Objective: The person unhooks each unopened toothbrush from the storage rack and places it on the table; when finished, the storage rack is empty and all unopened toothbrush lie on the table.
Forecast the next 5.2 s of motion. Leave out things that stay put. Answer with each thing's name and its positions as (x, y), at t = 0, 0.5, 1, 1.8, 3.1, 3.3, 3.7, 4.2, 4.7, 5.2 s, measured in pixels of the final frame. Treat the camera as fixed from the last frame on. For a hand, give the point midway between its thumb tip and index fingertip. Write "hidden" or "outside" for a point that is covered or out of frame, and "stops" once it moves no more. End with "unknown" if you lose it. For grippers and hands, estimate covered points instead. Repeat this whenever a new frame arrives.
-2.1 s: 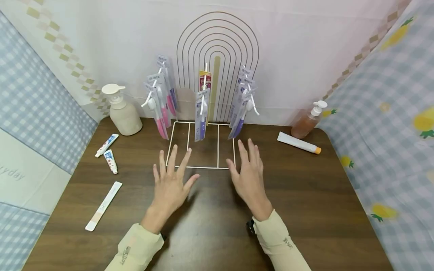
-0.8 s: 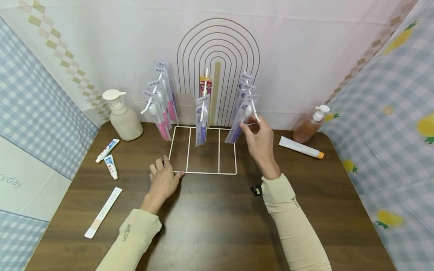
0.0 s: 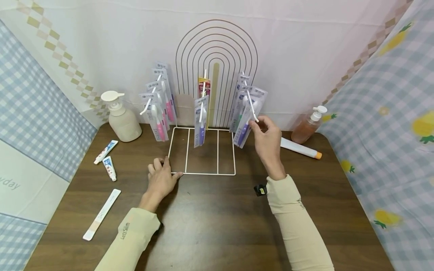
packaged purple toothbrush: (250, 118) (253, 141) (245, 160) stops
packaged green toothbrush: (237, 111) (237, 111) (237, 111) (237, 111) (237, 111) (237, 111) (239, 114) (240, 113) (248, 114) (253, 132)
right hand: (253, 122) (258, 134) (249, 153) (249, 155) (250, 139) (248, 119) (246, 110) (246, 112) (253, 112) (258, 126)

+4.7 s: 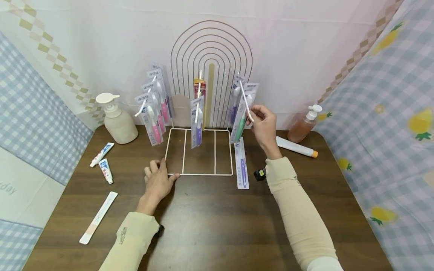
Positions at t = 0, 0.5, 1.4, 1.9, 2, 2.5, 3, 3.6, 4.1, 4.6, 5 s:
packaged green toothbrush: (243, 114) (249, 132) (250, 161) stops
right hand: (249, 112) (254, 126) (253, 152) (251, 153) (251, 153) (251, 152) (252, 153) (251, 153) (249, 136) (237, 110) (236, 108)

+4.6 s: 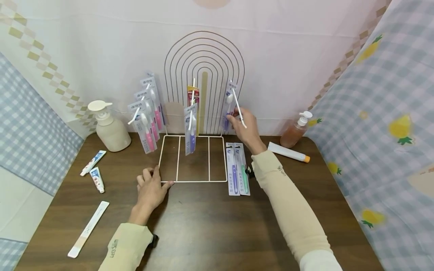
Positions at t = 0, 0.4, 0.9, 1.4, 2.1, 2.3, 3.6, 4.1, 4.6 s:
packaged purple toothbrush: (229, 107) (228, 108) (236, 108) (244, 131) (253, 152) (253, 157) (253, 169) (255, 169) (249, 162)
right hand: (230, 116) (230, 114) (237, 112) (247, 127) (255, 143) (254, 148) (254, 159) (256, 159) (247, 149)

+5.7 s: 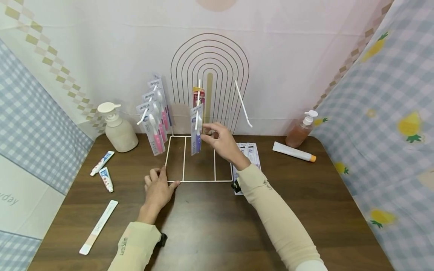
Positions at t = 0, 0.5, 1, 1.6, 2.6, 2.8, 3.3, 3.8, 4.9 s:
packaged purple toothbrush: (197, 129) (197, 129) (203, 128) (215, 133) (244, 150) (251, 154) (263, 162) (265, 167) (265, 168)
right hand: (203, 131) (201, 135) (206, 132) (218, 138) (247, 145) (254, 148) (265, 154) (267, 159) (268, 162)

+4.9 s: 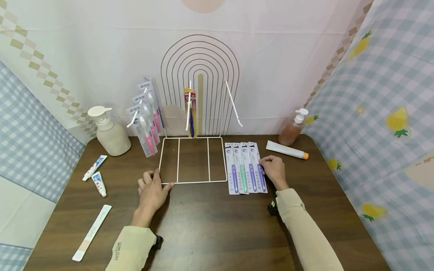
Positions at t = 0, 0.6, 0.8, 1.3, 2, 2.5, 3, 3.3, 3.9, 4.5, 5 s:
blue toothbrush in yellow and red pack: (191, 113) (191, 113) (191, 113) (191, 113) (183, 114) (195, 117) (212, 138) (226, 146) (255, 156) (265, 163) (266, 165)
right hand: (262, 160) (256, 150) (238, 139) (203, 117) (193, 111) (203, 113) (218, 130) (228, 133) (256, 143) (266, 151) (267, 153)

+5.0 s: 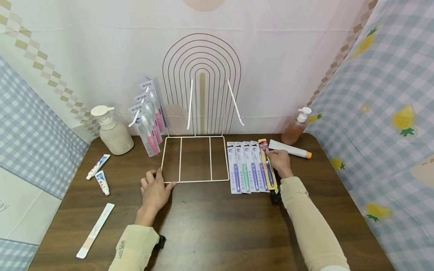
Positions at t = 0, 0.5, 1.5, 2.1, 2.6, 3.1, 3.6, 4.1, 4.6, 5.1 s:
packaged pink toothbrush: (146, 131) (146, 131) (146, 131) (146, 131) (147, 131) (151, 131) (170, 156) (165, 182) (159, 184) (156, 184)
left hand: (169, 175) (169, 174) (169, 174) (160, 166) (145, 136) (148, 134) (167, 153) (165, 176) (158, 177) (156, 178)
right hand: (269, 153) (268, 155) (225, 169) stops

